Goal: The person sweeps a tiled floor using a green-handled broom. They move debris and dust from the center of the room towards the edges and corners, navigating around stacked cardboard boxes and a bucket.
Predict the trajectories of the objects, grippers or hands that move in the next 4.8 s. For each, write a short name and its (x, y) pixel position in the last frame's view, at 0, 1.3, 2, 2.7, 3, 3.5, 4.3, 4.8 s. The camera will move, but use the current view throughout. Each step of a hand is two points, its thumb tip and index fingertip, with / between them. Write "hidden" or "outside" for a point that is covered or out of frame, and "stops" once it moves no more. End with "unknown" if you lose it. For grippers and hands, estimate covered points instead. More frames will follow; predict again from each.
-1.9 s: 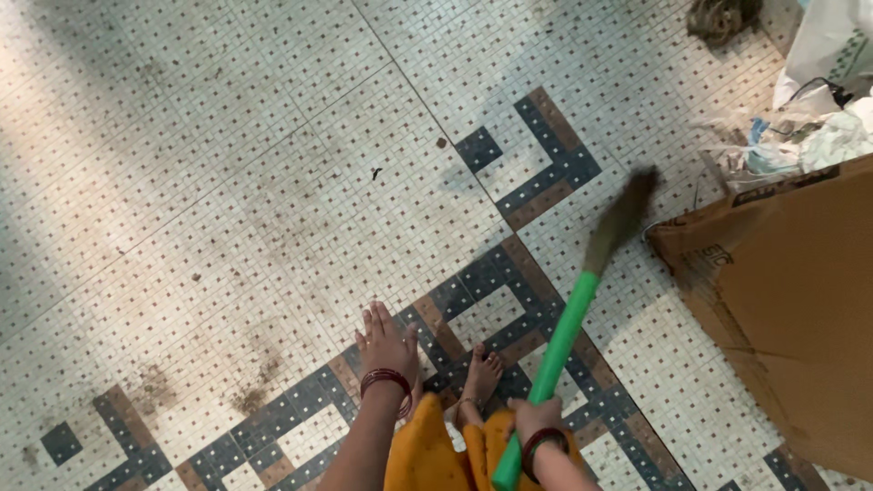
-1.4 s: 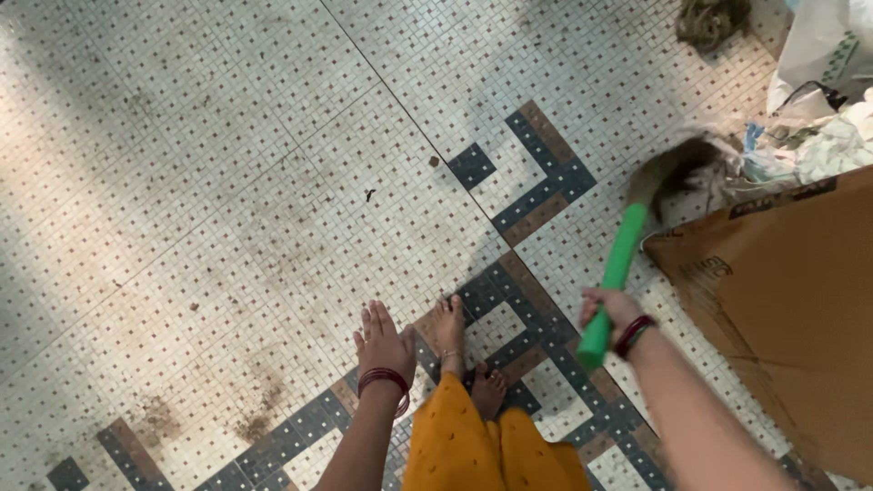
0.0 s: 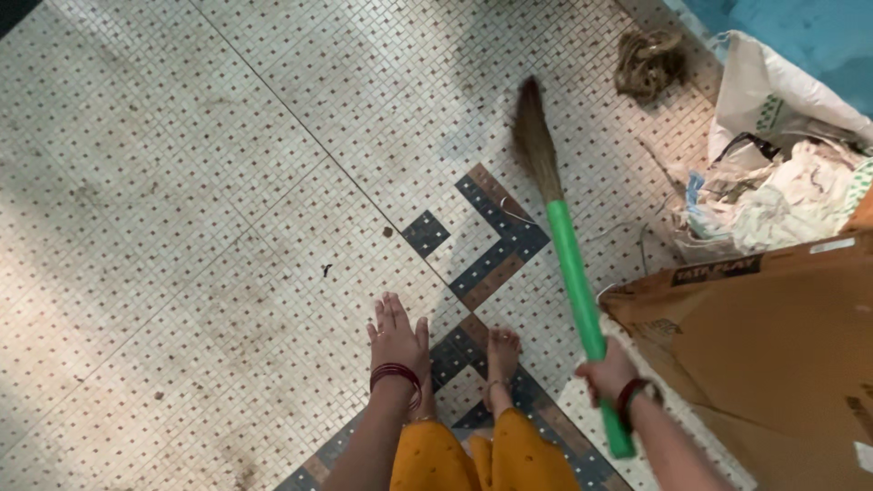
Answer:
green-handled grass broom: (566, 245) (645, 259) (580, 204) (564, 182) (540, 155) (510, 206) (529, 254) (388, 286)
left hand: (423, 320)/(390, 296) (457, 297)/(421, 278) (445, 307)/(410, 290) (449, 311)/(415, 296) (440, 310)/(404, 297) (415, 321)/(375, 307) (384, 349)/(347, 329) (367, 365)/(332, 344)
right hand: (577, 368)/(592, 348) (615, 365)/(629, 355) (567, 297)/(576, 292) (570, 276)/(582, 260) (578, 274)/(585, 251) (536, 309)/(547, 287) (513, 365)/(540, 347) (464, 389)/(468, 357)

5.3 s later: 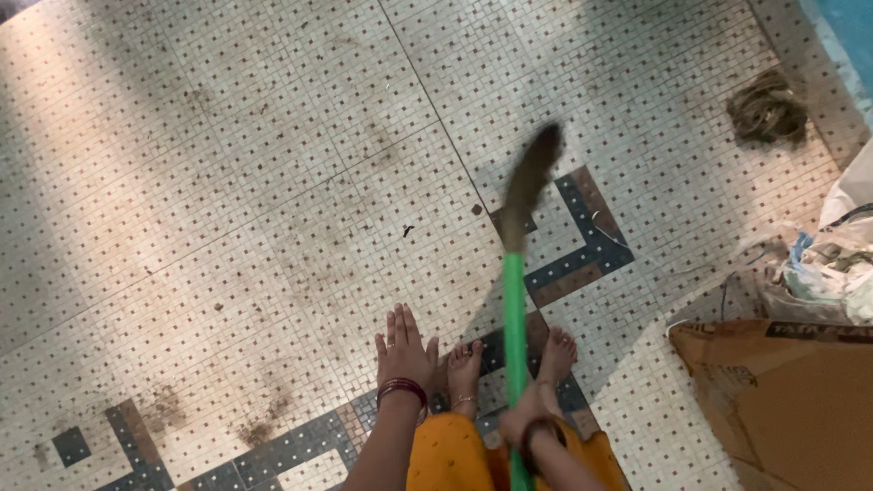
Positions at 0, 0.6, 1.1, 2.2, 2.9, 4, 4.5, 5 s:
green-handled grass broom: (514, 297) (574, 218) (526, 213) (499, 278) (470, 322) (493, 308) (536, 319) (400, 341)
left hand: (434, 338)/(404, 308) (427, 329)/(397, 299) (396, 338)/(369, 309) (392, 351)/(366, 322) (387, 365)/(360, 338) (440, 357)/(413, 326) (435, 374)/(410, 343) (424, 367)/(398, 336)
right hand: (497, 396)/(515, 392) (552, 306)/(559, 306) (545, 303)/(558, 289) (526, 389)/(541, 361) (502, 434)/(512, 402) (517, 411)/(524, 382) (536, 430)/(553, 401) (479, 451)/(478, 406)

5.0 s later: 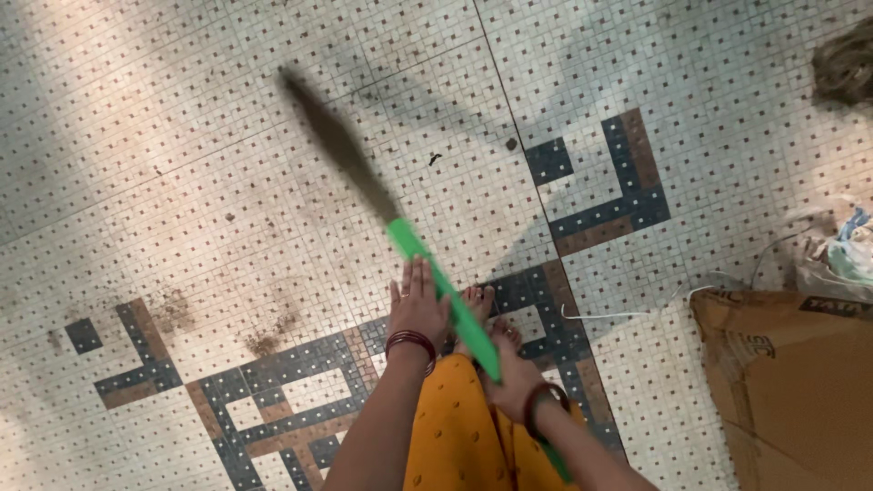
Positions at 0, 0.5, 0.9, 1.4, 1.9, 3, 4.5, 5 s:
green-handled grass broom: (423, 266) (525, 263) (475, 235) (551, 272) (562, 255) (567, 253) (642, 238) (576, 156)
left hand: (447, 293)/(423, 259) (447, 308)/(420, 275) (482, 286)/(456, 264) (578, 312)/(536, 284) (579, 297)/(539, 258) (580, 287)/(547, 249) (440, 271)/(416, 237) (457, 256)/(434, 222)
right hand: (493, 381)/(496, 339) (539, 366)/(554, 334) (488, 339)/(495, 325) (587, 346)/(577, 368) (568, 329)/(560, 330) (582, 311)/(588, 292) (577, 306)/(589, 312) (597, 247)/(612, 248)

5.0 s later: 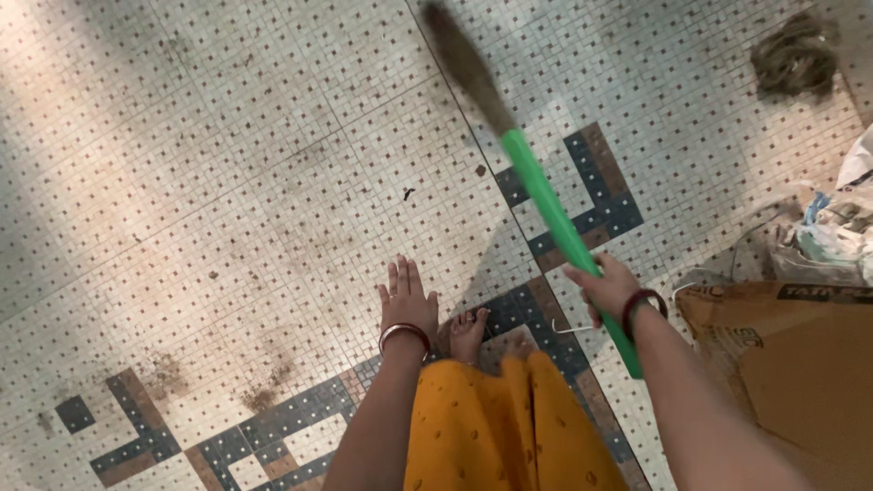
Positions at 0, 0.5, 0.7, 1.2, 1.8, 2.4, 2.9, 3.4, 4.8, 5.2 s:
green-handled grass broom: (535, 184) (724, 238) (695, 192) (751, 156) (748, 213) (746, 133) (767, 123) (842, 139) (844, 151) (818, 139)
left hand: (435, 294)/(408, 262) (458, 288)/(432, 258) (489, 279)/(462, 252) (567, 228)/(539, 198) (557, 217)/(555, 172) (533, 181)/(513, 154) (577, 143)/(554, 111) (615, 150)/(588, 118) (638, 152)/(608, 122) (654, 150)/(617, 123)
right hand: (567, 269)/(583, 267) (673, 272)/(667, 281) (653, 276)/(657, 279) (717, 255)/(727, 252) (661, 243)/(672, 253) (680, 220)/(700, 223) (721, 217)/(738, 213) (792, 239)/(809, 235) (775, 220)/(781, 229) (808, 247)/(825, 231)

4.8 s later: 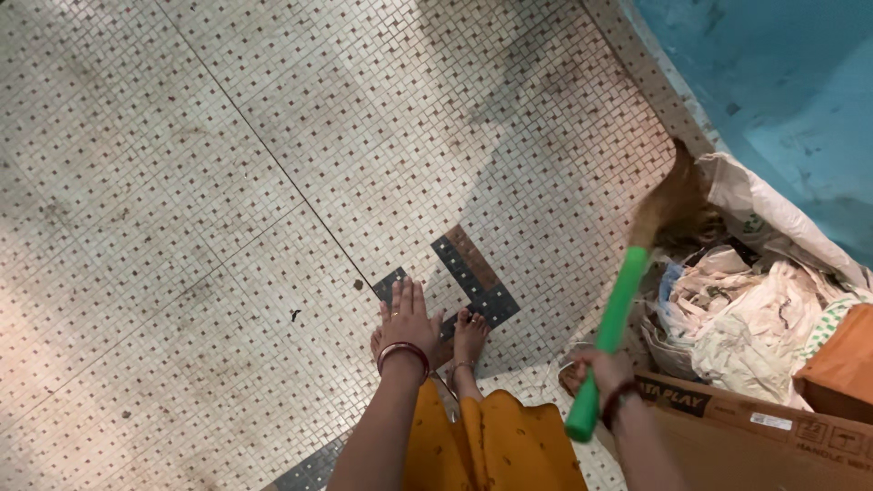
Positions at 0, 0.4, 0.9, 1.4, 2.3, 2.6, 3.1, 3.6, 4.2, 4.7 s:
green-handled grass broom: (626, 286) (603, 277) (604, 247) (609, 223) (613, 172) (481, 199) (582, 195) (478, 236) (572, 258) (428, 279)
left hand: (438, 313)/(415, 282) (448, 315)/(420, 284) (435, 313)/(411, 284) (433, 313)/(409, 284) (417, 295)/(389, 268) (412, 296)/(386, 271) (393, 301)/(368, 276) (377, 314)/(354, 288) (357, 326)/(334, 302) (342, 329)/(321, 305)
right hand: (576, 355)/(581, 364) (596, 388)/(613, 368) (622, 359)/(638, 329) (644, 333)/(660, 296) (597, 274)/(623, 256) (530, 303)/(537, 262) (562, 301)/(584, 290) (497, 344)/(510, 314) (533, 346)/(547, 352) (440, 379)/(460, 358)

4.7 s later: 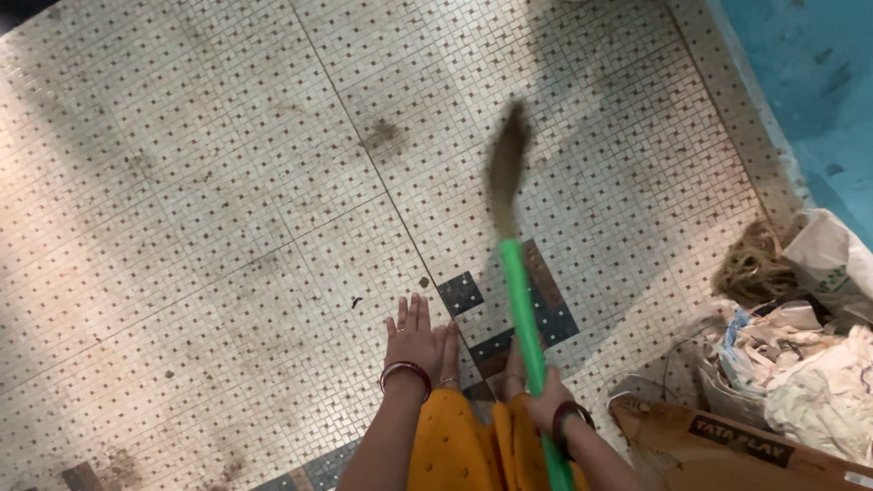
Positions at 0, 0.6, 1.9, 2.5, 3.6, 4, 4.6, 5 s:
green-handled grass broom: (518, 289) (602, 372) (613, 200) (733, 142) (609, 152) (666, 165) (510, 161) (548, 105)
left hand: (444, 325)/(419, 298) (401, 334)/(375, 309) (411, 292)/(383, 268) (485, 253)/(457, 230) (491, 210)/(459, 186) (465, 221)/(437, 199) (446, 232)/(421, 211) (411, 233)/(385, 214)
right hand: (522, 390)/(542, 371) (537, 412)/(541, 416) (597, 282)/(611, 271) (738, 260)/(754, 242) (647, 241)/(651, 214) (695, 310)/(705, 296) (572, 250)/(569, 215) (590, 226)/(604, 196)

